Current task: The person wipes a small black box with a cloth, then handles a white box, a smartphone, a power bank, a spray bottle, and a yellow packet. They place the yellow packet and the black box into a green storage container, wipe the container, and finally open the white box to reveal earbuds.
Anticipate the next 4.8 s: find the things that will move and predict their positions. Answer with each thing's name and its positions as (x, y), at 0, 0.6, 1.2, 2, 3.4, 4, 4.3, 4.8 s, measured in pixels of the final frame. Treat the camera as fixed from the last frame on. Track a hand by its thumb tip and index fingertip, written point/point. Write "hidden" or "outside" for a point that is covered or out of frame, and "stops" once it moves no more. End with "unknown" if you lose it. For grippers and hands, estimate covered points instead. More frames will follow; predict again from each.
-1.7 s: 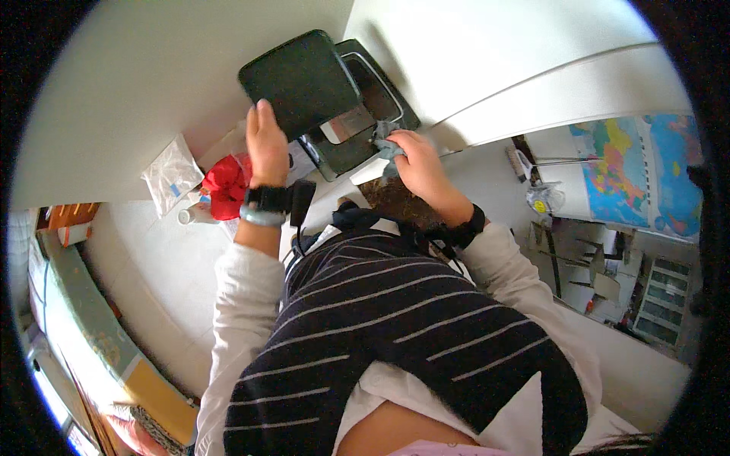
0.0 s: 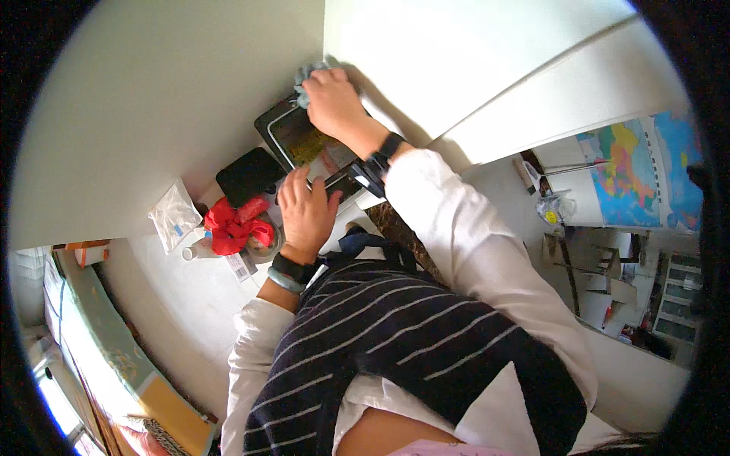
flat black and silver tin lid: (250, 176) (250, 176) (250, 176) (250, 176) (250, 176) (246, 173) (221, 192) (219, 301)
grey cleaning cloth: (308, 80) (360, 128) (367, 188) (366, 149) (354, 186) (369, 228) (358, 247) (249, 284)
left hand: (337, 196)/(322, 174) (358, 193)/(332, 165) (347, 192)/(329, 158) (350, 194)/(331, 157) (347, 195)/(333, 159) (254, 190)/(250, 183) (212, 240)/(206, 227) (208, 314)/(214, 292)
right hand: (315, 102)/(312, 87) (362, 149)/(366, 143) (370, 185)/(380, 176) (367, 176)/(371, 163) (361, 190)/(361, 183) (376, 187)/(369, 216) (349, 216)/(349, 226) (256, 232)/(247, 218)

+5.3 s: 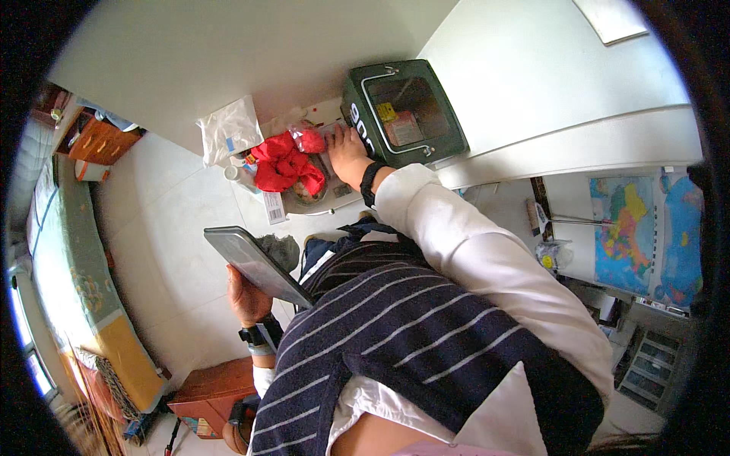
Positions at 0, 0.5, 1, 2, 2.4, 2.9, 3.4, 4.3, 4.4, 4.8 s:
flat black and silver tin lid: (258, 266) (266, 251) (289, 202) (270, 109) (275, 102) stops
grey cleaning cloth: (278, 251) (295, 240) (298, 238) (303, 235) (297, 244) (305, 236) (286, 185) (305, 251) (311, 260) (280, 187)
white Ear Clip box sleeve: (332, 132) (323, 123) (329, 133) (329, 134) (329, 134) (332, 126) (231, 214) (251, 263) (256, 269) (224, 162)
red knotted cloth: (285, 164) (285, 164) (285, 164) (285, 164) (285, 164) (285, 164) (285, 164) (444, 108) (508, 168) (536, 222)
left hand: (227, 268)/(241, 246) (234, 253)/(246, 235) (254, 228)/(268, 219) (286, 216)/(284, 208) (280, 226)/(279, 219) (284, 212)/(293, 205) (177, 247)/(213, 177) (199, 263)/(240, 221) (197, 256)/(242, 217) (168, 134)/(217, 118)
right hand: (337, 151)/(331, 132) (333, 140)/(333, 136) (315, 170)/(320, 178) (284, 91)/(286, 97) (310, 152)/(348, 133) (316, 158)/(354, 120) (326, 175)/(326, 169) (489, 150)/(482, 120) (532, 191)/(527, 166) (525, 226)/(525, 217)

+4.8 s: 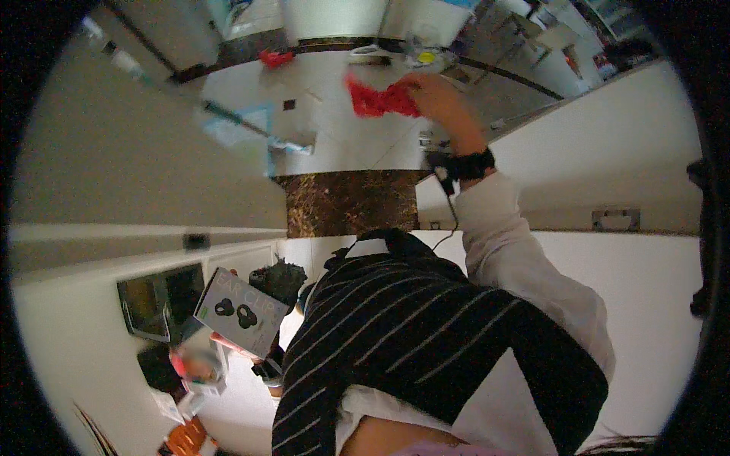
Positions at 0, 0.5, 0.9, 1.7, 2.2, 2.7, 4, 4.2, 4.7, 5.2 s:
grey cleaning cloth: (278, 280) (251, 234) (260, 219) (254, 162) (255, 184) (327, 253) (395, 320) (384, 347) (344, 260) (338, 259)
white Ear Clip box sleeve: (241, 312) (201, 246) (214, 217) (221, 145) (214, 170) (287, 280) (390, 340) (396, 307) (372, 312) (369, 329)
red knotted cloth: (381, 98) (331, 147) (380, 129) (583, 291) (583, 291) hidden hidden hidden hidden hidden
left hand: (208, 340)/(213, 302) (168, 253)/(182, 229) (227, 192)/(244, 182) (373, 233)/(378, 231) (282, 173)/(289, 171) (247, 301)/(273, 255) (397, 369)/(365, 346) (382, 345)/(358, 316) (372, 342)/(345, 300) (379, 363)/(329, 319)
right hand: (398, 93)/(393, 88) (349, 142)/(350, 136) (400, 144)/(398, 138) (586, 252)/(587, 252) (511, 189)/(511, 188) (340, 269)/(318, 250) (401, 302)/(394, 328) (385, 331)/(365, 349) (342, 259)/(327, 258) (362, 284)/(345, 282)

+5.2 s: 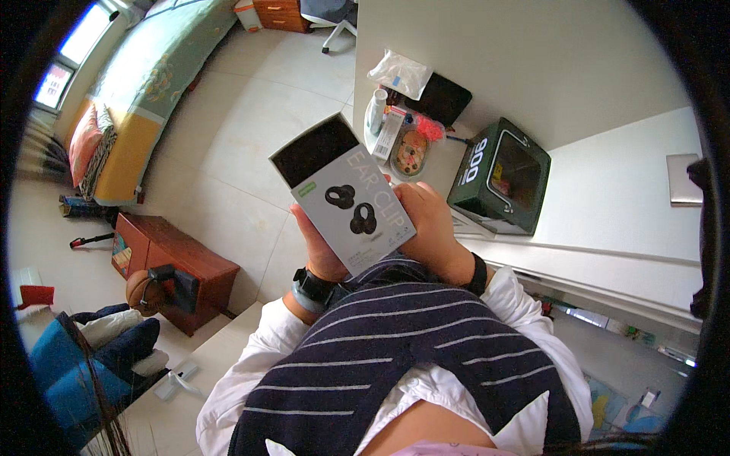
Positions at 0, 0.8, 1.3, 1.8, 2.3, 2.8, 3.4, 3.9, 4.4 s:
grey cleaning cloth: (415, 206) (440, 195) (451, 147) (456, 141) (474, 150) (516, 146) (465, 215) (384, 167) (373, 166)
white Ear Clip box sleeve: (354, 210) (372, 239) (376, 246) (372, 249) (376, 250) (385, 253) (393, 244) (394, 216) (382, 212)
white inner tray with dark contents: (314, 149) (380, 167) (396, 146) (395, 127) (411, 127) (437, 157) (414, 192) hidden hidden
left hand: (286, 204)/(358, 167) (329, 193)/(405, 201) (329, 192)/(409, 208) (315, 195)/(403, 205) (311, 204)/(386, 214) (330, 217)/(376, 217) (353, 204)/(394, 199) (344, 180)/(389, 175) (338, 179)/(384, 173)
right hand: (382, 220)/(392, 203) (425, 159)/(408, 144) (429, 103)/(416, 105) (442, 90)/(427, 85) (468, 100)/(449, 86) (491, 147)/(479, 114) (448, 212)/(427, 181) (404, 168)/(398, 143) (383, 177)/(382, 151)

